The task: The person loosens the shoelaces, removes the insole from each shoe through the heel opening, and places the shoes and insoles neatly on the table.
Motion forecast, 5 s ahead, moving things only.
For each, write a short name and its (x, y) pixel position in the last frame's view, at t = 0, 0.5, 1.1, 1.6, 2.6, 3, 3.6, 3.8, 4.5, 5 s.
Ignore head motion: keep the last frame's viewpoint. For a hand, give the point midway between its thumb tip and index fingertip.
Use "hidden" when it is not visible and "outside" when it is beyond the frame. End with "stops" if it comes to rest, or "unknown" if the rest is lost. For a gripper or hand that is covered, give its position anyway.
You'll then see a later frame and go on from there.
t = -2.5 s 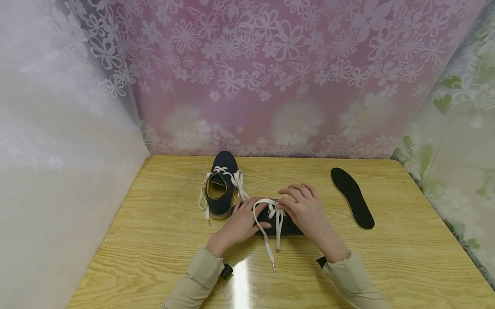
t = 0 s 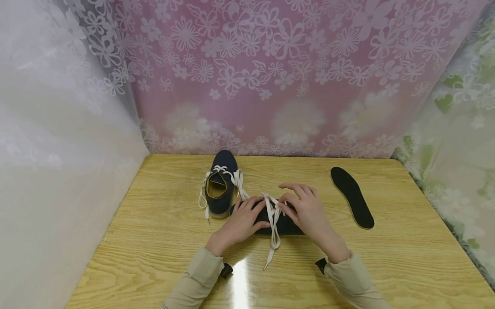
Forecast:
white shoelace: (273, 213) (273, 214) (276, 212) (281, 207) (274, 211) stops
right hand: (284, 203) (286, 198) (291, 200) (306, 176) (287, 201) (288, 206) (288, 202) (289, 200) (290, 203) (292, 197)

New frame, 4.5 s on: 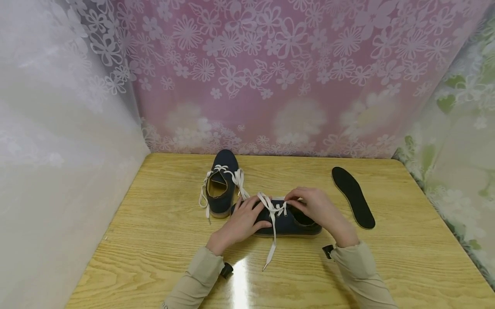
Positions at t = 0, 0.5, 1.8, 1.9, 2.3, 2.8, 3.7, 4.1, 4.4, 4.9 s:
white shoelace: (275, 209) (276, 209) (277, 208) (277, 207) (280, 203) (282, 202) (280, 207) (287, 203) (284, 208) (281, 210)
right hand: (291, 203) (293, 197) (293, 199) (296, 194) (306, 181) (309, 182) (299, 190) (313, 177) (303, 197) (292, 205)

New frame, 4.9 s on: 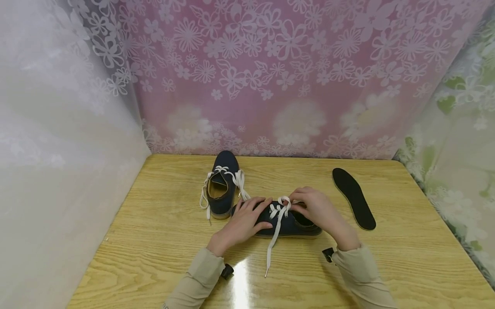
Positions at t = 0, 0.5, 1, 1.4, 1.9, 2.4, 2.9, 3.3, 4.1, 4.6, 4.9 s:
white shoelace: (282, 210) (288, 201) (283, 208) (283, 208) (286, 204) (283, 205) (284, 203) (285, 203) (282, 211) stops
right hand: (293, 206) (319, 175) (302, 195) (296, 201) (313, 179) (292, 196) (295, 191) (300, 188) (295, 195) (301, 201) (299, 192)

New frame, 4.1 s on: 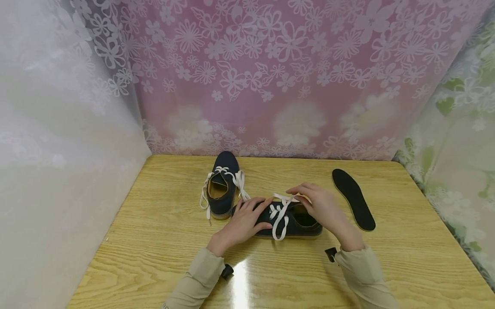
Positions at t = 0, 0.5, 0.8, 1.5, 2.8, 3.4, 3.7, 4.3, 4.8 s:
right hand: (295, 195) (301, 201) (299, 192) (296, 198) (296, 202) (302, 190) (310, 181) (305, 190) (292, 202)

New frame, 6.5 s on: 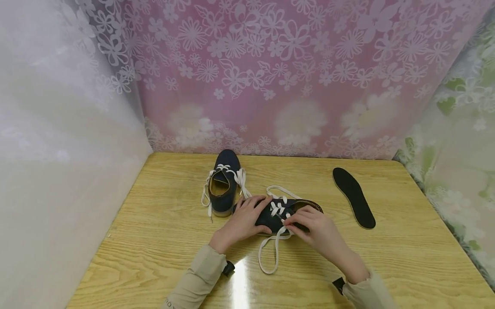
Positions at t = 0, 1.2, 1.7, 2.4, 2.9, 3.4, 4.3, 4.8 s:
right hand: (291, 227) (311, 210) (311, 210) (306, 207) (302, 201) (324, 196) (304, 209) (307, 210)

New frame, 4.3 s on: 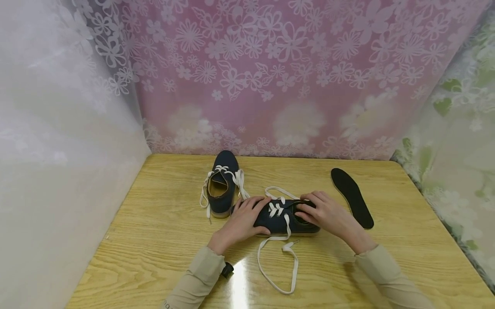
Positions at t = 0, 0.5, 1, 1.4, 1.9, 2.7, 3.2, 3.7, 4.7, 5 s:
black insole: (307, 209) (308, 210) (310, 211) (311, 212) (311, 209) (314, 211) (317, 212) (334, 207) (335, 183) (331, 198)
right hand: (302, 210) (305, 210) (312, 207) (306, 213) (306, 213) (312, 217) (319, 215) (330, 213) (332, 186) (327, 198)

